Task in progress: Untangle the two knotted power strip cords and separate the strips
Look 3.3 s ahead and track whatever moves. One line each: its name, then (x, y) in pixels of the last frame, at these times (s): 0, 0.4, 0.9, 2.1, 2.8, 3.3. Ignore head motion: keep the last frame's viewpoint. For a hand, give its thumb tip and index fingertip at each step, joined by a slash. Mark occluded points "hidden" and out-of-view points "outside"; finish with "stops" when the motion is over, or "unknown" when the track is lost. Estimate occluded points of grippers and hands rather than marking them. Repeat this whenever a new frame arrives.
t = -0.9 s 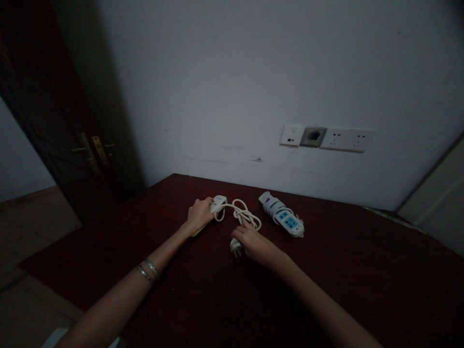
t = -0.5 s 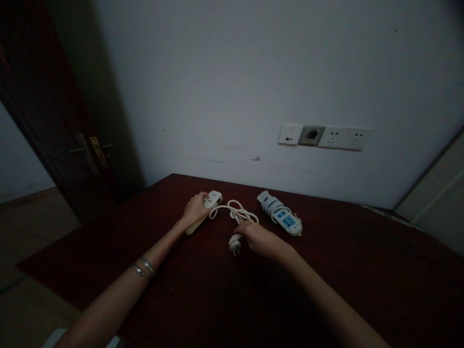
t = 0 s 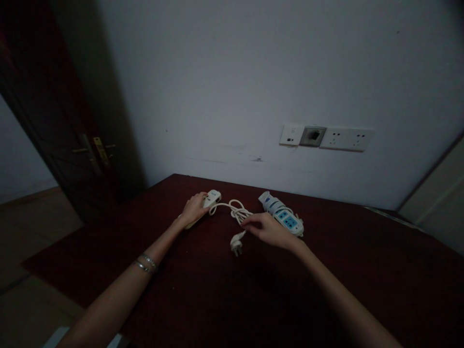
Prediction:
white power strip with blue sockets: (281, 213) (281, 213) (281, 213) (309, 176) (303, 194) (325, 181)
left hand: (210, 207)/(209, 196) (210, 208)/(212, 194) (204, 196)/(203, 190) (301, 211)/(301, 203) (281, 177)/(277, 183) (250, 182)/(246, 189)
right hand: (249, 228)/(240, 228) (284, 204)/(280, 204) (284, 221)/(294, 203) (312, 190)/(310, 175) (316, 211)/(306, 175) (345, 202)/(334, 172)

